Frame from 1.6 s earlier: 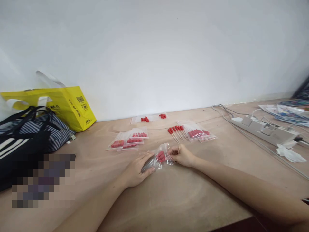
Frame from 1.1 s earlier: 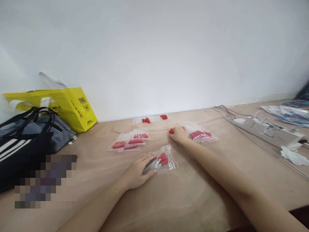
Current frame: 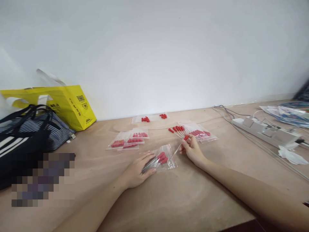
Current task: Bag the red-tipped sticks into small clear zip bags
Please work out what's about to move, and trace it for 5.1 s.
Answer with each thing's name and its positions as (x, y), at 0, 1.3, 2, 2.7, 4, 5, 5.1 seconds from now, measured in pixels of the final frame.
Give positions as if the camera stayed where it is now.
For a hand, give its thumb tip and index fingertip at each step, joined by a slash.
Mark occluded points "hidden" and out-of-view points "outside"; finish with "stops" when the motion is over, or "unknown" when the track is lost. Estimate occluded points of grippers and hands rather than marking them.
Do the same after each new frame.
clear zip bag of red-tipped sticks: (161, 160) (158, 161) (159, 159) (159, 158) (157, 159) (162, 144) (162, 143)
red-tipped stick: (182, 144) (165, 161) hidden hidden hidden hidden hidden
red-tipped stick: hidden hidden hidden (182, 142) (161, 156) hidden hidden
left hand: (155, 169)/(156, 155) (155, 169)/(156, 155) (154, 168)/(154, 153) (152, 167)/(155, 153) (153, 167)/(155, 153) (154, 159)/(158, 158) (154, 157)/(158, 157)
right hand: (182, 139)/(184, 136) (169, 167)/(169, 165) (172, 131)/(173, 131) (183, 137)/(186, 135) (164, 164)/(169, 162) (174, 150)/(173, 153) (174, 150)/(174, 153)

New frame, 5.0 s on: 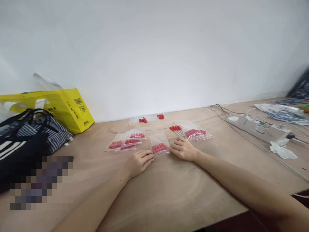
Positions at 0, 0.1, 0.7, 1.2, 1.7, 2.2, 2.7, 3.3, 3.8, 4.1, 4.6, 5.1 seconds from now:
clear zip bag of red-tipped sticks: (159, 144) (160, 144) (160, 143) (158, 142) (158, 142) (158, 144) (189, 130) (187, 139) stops
small clear zip bag: hidden hidden hidden hidden hidden hidden hidden hidden (165, 116) (157, 149) stops
left hand: (152, 159)/(155, 158) (152, 158)/(155, 157) (153, 153)/(153, 155) (153, 153)/(154, 154) (149, 152)/(152, 154) (152, 155)/(154, 157) (152, 155)/(153, 154) (152, 157)/(154, 158) (151, 152)/(148, 141) (151, 157)/(156, 151) (154, 160)/(159, 157) (154, 160)/(159, 157)
right hand: (172, 150)/(171, 152) (171, 150)/(172, 152) (170, 149)/(170, 152) (159, 151)/(160, 153) (170, 147)/(169, 149) (169, 149)/(164, 149) (200, 136)/(196, 136) (188, 123)/(189, 122) (176, 114)/(175, 113) (169, 147)/(165, 147) (182, 127)/(181, 123) (189, 125)/(188, 122)

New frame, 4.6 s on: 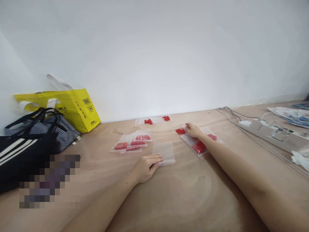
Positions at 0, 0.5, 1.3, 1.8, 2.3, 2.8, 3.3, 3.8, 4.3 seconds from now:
small clear zip bag: (164, 153) (164, 154) (159, 157) (157, 159) stops
red-tipped stick: hidden (191, 132) (189, 122) (185, 147) (182, 147) (187, 146) (169, 164) (158, 164) (155, 162)
left hand: (160, 163)/(165, 160) (159, 163)/(164, 160) (155, 175)/(158, 153) (161, 173)/(159, 159) (160, 175)/(160, 159) (161, 174)/(162, 159) (161, 174)/(161, 157) (161, 173)/(162, 158) (154, 170)/(156, 157)
right hand: (188, 129)/(187, 125) (195, 128)/(195, 124) (185, 121)/(186, 117) (187, 143)/(187, 138) (185, 145)/(185, 143) (189, 143)/(189, 140) (174, 165)/(173, 162) (162, 166)/(162, 168) (160, 146)/(162, 143)

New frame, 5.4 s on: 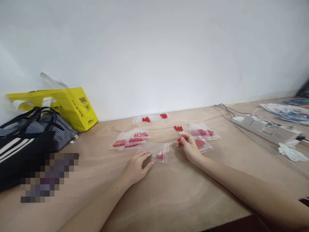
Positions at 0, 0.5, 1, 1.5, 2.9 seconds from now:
red-tipped stick: (174, 142) (163, 151) hidden hidden hidden
red-tipped stick: (183, 131) (183, 131) (183, 131) hidden (166, 157)
right hand: (180, 137)/(182, 136) (163, 153)/(165, 153) (172, 140)/(171, 142) (179, 129)/(180, 129) (172, 158)/(173, 156)

